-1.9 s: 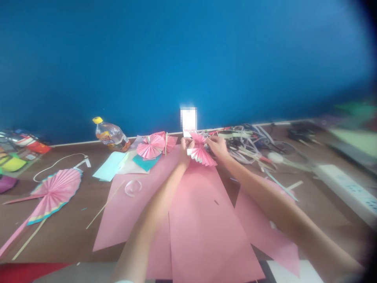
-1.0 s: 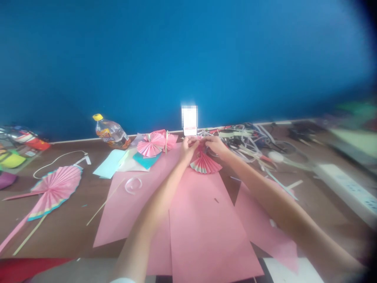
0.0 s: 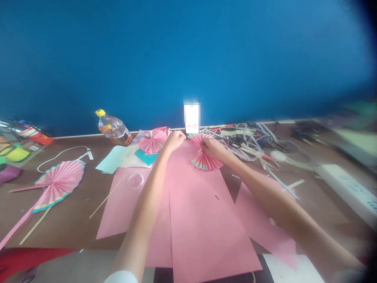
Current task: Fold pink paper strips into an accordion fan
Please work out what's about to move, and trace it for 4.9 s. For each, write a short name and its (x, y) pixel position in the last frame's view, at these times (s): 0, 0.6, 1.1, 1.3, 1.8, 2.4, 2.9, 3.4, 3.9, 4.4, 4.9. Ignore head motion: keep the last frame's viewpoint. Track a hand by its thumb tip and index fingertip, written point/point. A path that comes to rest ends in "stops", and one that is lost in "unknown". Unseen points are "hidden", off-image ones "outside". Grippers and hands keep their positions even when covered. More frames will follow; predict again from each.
pink pleated paper fan piece: (203, 154) (202, 144) (203, 145) (203, 141) (205, 139) (203, 141) (198, 138) (200, 137) (199, 138) (205, 140) (201, 141)
left hand: (184, 138)/(186, 142) (199, 139)/(198, 144) (203, 136)/(200, 144) (203, 136)/(200, 145) (202, 134)/(199, 141) (196, 134)/(198, 139) (195, 130)/(196, 134) (197, 131)/(198, 136) (197, 132)/(197, 137) (200, 134)/(201, 138) (195, 131)/(198, 134)
right hand: (204, 145)/(203, 148) (204, 135)/(204, 138) (204, 135)/(205, 138) (203, 137)/(203, 139) (206, 133)/(207, 137) (207, 136)/(208, 140) (205, 140)/(204, 141) (204, 135)/(203, 139) (211, 128)/(211, 134) (214, 126)/(216, 133) (207, 131)/(209, 136)

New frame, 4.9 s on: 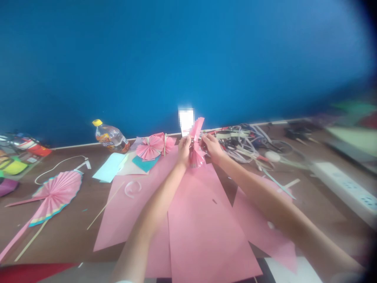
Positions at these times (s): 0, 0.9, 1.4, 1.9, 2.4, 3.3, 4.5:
left hand: (190, 137)/(193, 139) (192, 140)/(193, 144) (200, 145)/(196, 144) (198, 142)/(197, 141) unknown

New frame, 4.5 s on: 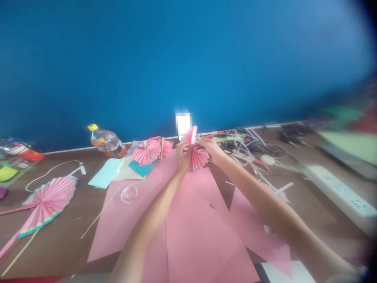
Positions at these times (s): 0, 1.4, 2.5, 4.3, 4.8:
pink pleated paper fan piece: (194, 152) (201, 160) (200, 153) (194, 156) (196, 160)
left hand: (192, 145)/(193, 146) (200, 152)/(199, 153) (200, 151)/(198, 152) (190, 145)/(192, 148) (195, 147)/(195, 153)

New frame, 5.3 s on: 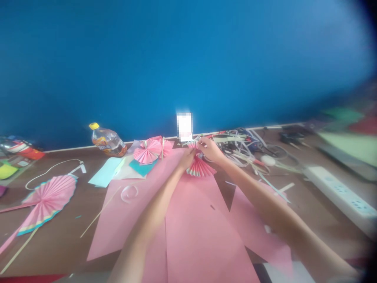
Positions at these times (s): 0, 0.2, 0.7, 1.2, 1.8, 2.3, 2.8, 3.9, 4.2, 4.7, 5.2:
left hand: (197, 148)/(201, 153) (197, 152)/(202, 154) (196, 148)/(200, 153) (195, 147)/(200, 151) (193, 147)/(197, 150) (195, 148)/(197, 150) (197, 150)/(199, 148) (196, 150)/(198, 149) (194, 149)/(196, 148) (195, 151)/(197, 150) (198, 151)/(199, 153)
right hand: (199, 144)/(198, 147) (198, 145)/(198, 148) (199, 145)/(197, 147) (199, 152)/(198, 155) (199, 150)/(201, 153) (200, 153)/(202, 156) (203, 153)/(204, 155) (196, 153)/(196, 146) (197, 152)/(196, 148) (197, 150)/(199, 151) (198, 151)/(203, 154)

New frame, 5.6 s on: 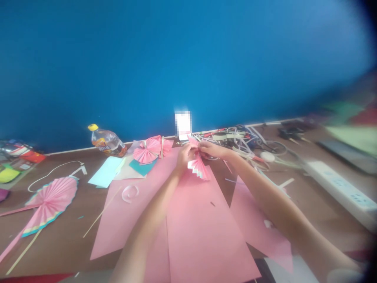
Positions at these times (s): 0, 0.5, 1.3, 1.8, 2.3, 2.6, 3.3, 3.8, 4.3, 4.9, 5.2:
left hand: (196, 149)/(198, 150) (196, 153)/(195, 153) (197, 159)/(197, 159) (195, 161)/(195, 160) (196, 161)/(197, 161) (196, 161)/(197, 161) (197, 158)/(197, 160) (196, 159)/(197, 161) (196, 159)/(196, 160) (198, 160)/(197, 157) (199, 161)/(198, 157)
right hand: (199, 150)/(201, 151) (199, 154)/(202, 155) (200, 156)/(203, 157) (200, 157)/(202, 158) (205, 154)/(203, 157) (203, 157)/(203, 159) stops

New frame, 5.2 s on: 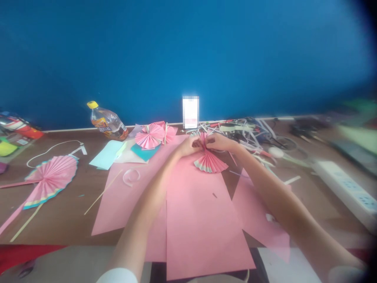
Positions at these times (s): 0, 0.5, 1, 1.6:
left hand: (204, 150)/(203, 146) (201, 151)/(203, 147) (205, 148)/(203, 146) (202, 141)/(202, 144)
right hand: (209, 146)/(208, 148) (210, 147)/(211, 148) (208, 147)/(208, 149) (196, 125)/(191, 116)

